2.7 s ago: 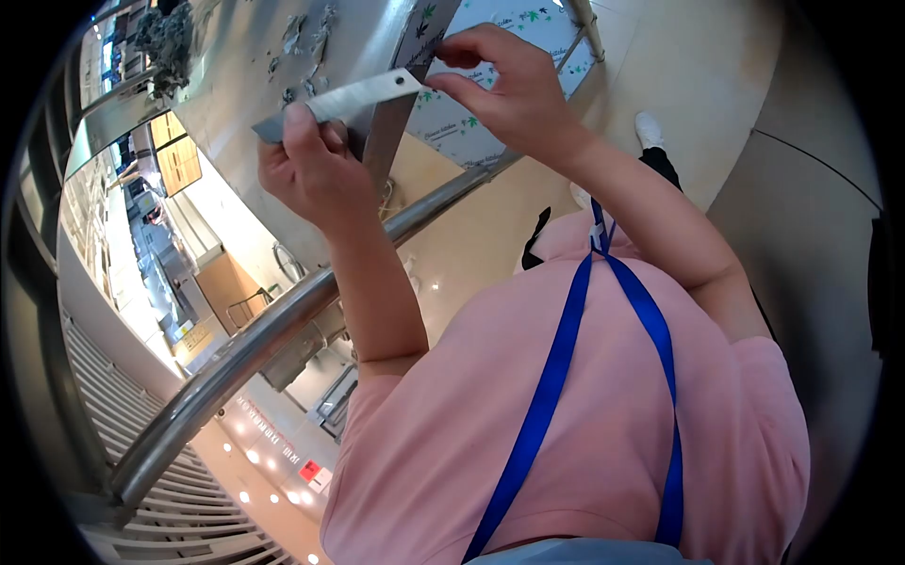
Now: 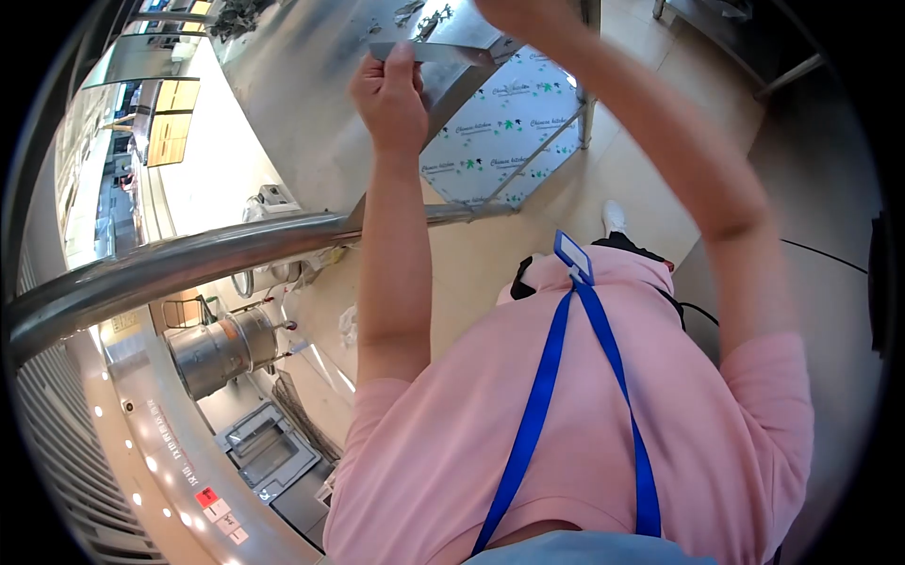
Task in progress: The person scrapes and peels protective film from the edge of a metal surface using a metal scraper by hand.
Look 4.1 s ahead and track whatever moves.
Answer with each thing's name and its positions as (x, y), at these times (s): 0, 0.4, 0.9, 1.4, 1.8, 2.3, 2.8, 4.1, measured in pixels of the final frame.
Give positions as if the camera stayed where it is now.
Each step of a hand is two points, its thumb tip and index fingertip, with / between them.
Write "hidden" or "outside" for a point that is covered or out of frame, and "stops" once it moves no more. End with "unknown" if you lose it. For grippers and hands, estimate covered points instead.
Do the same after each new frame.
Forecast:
flat metal scraper blade: (431, 52) (476, 50) (473, 23) stops
left hand: (410, 44)/(419, 61) (476, 36)/(465, 51) (483, 6)/(469, 22) outside/(479, 14) (491, 1)/(476, 11) (486, 2)/(475, 11) outside/(466, 22) outside/(470, 16)
right hand: outside (506, 70)/(497, 89) (505, 43)/(502, 61) (511, 36)/(500, 52) (513, 32)/(507, 48) (510, 32)/(504, 49) (501, 42)/(488, 59) (508, 35)/(499, 55)

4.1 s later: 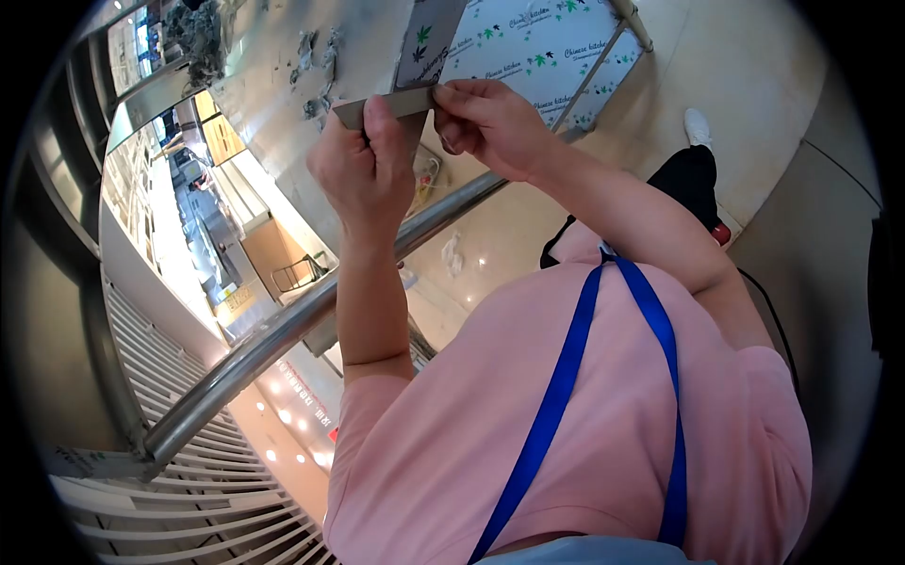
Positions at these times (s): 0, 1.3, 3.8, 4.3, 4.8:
flat metal scraper blade: (387, 106) (343, 115) hidden (410, 135) (415, 119)
left hand: (378, 98)/(381, 114) (305, 124)/(330, 143) unknown
right hand: (440, 87)/(439, 116) (431, 95)/(442, 93) unknown

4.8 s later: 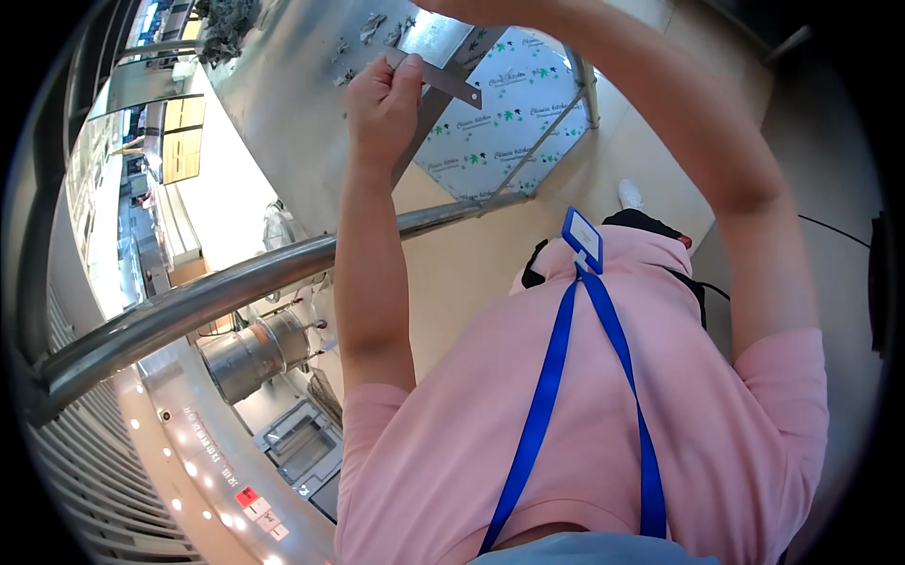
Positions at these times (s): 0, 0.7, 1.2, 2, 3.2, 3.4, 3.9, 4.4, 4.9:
flat metal scraper blade: (436, 78) (437, 40) (433, 38) (430, 38) (433, 33) (430, 42) (433, 40) (409, 42) (417, 44)
left hand: (412, 59)/(416, 82) (440, 16)/(434, 39) (446, 14)/(434, 29) (441, 16)/(428, 35) (447, 11)/(432, 28) (432, 15)/(428, 37) (438, 13)/(432, 43) (392, 22)/(399, 51) (425, 27)/(415, 47)
right hand: outside (470, 58)/(458, 80) (461, 57)/(454, 79) (463, 53)/(455, 75) (469, 46)/(464, 70) (463, 60)/(451, 80) (467, 53)/(454, 68) (455, 52)/(443, 84) (464, 49)/(449, 72)

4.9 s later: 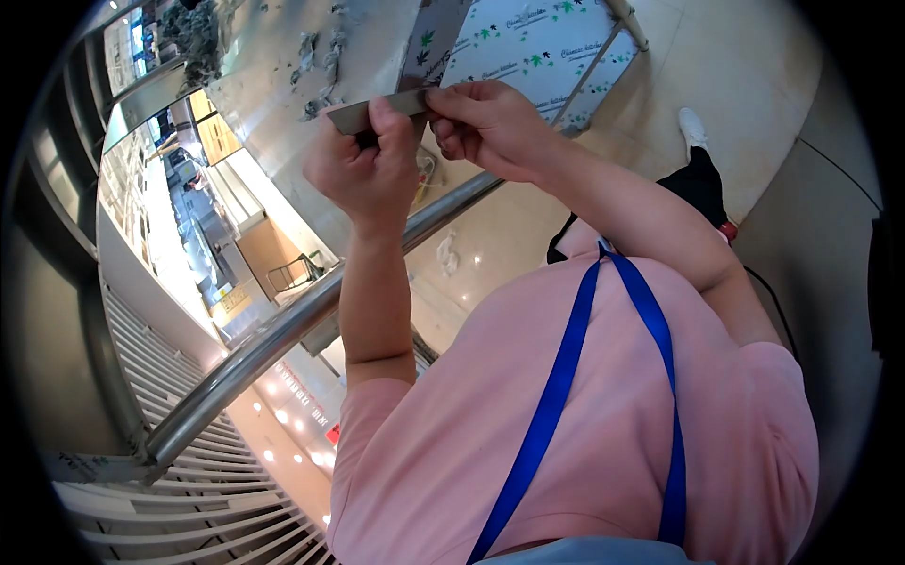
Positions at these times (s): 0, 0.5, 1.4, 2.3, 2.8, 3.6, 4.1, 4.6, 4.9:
flat metal scraper blade: (382, 109) (378, 115) (372, 109) (391, 98) (388, 99) (391, 99) (393, 93) stops
left hand: (379, 99)/(379, 121) (379, 103)/(375, 120) (374, 99)/(372, 118) (391, 87)/(388, 101) (390, 93)/(387, 101) (397, 87)/(391, 102) (403, 87)/(394, 105) (402, 85)/(391, 100) (400, 83)/(396, 95)
right hand: (437, 89)/(430, 114) (434, 93)/(433, 115) (429, 76)/(433, 101) (447, 78)/(446, 104) (444, 80)/(445, 102) (449, 71)/(445, 92) unknown

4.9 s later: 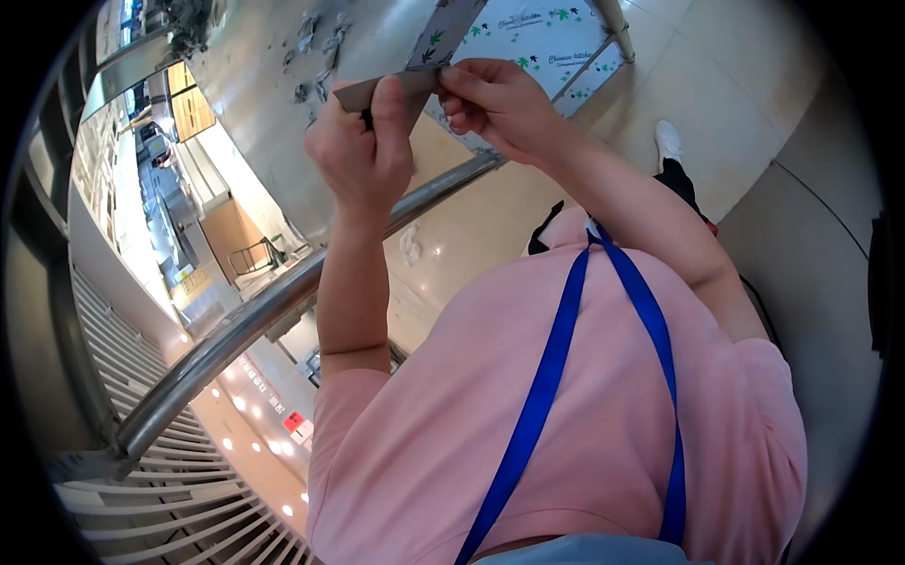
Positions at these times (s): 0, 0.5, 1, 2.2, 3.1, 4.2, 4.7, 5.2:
flat metal scraper blade: (390, 88) (412, 82) (403, 82) (344, 90) (337, 89) hidden (420, 100) (401, 88)
left hand: (396, 79)/(390, 91) (416, 86)/(409, 94) (410, 82)/(398, 91) (310, 101)/(329, 112) (301, 100)/(319, 110) unknown
right hand: (447, 69)/(441, 91) (463, 75)/(455, 94) (454, 73)/(452, 93) (443, 83)/(443, 72) (459, 76)/(464, 70) unknown

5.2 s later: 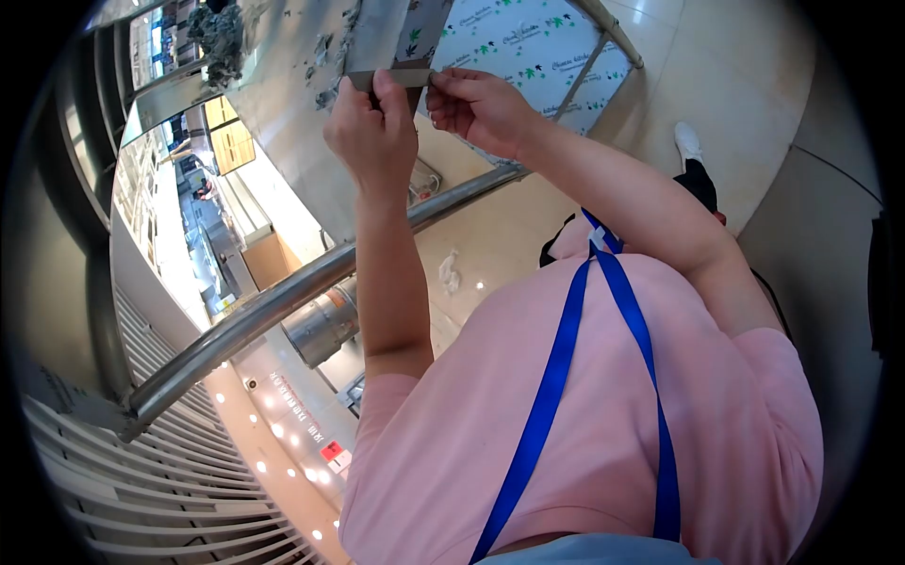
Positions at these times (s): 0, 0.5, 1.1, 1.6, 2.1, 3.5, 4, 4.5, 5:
flat metal scraper blade: (392, 78) (388, 75) (390, 76) (386, 92) (387, 89) (394, 81) (375, 94) stops
left hand: (386, 69)/(382, 93) (383, 66)/(380, 82) (382, 72)/(383, 86) (374, 82)/(379, 99) (375, 81)/(380, 99) (381, 77)/(386, 96) (365, 90)/(370, 107) (367, 82)/(368, 90) (369, 81)/(369, 91)
right hand: (441, 75)/(434, 88) (439, 66)/(432, 78) (441, 58)/(439, 71) (436, 87)/(433, 103) (439, 77)/(433, 90) (445, 61)/(442, 76) (430, 69)/(429, 84) (426, 61)/(425, 77) (427, 55)/(424, 73)

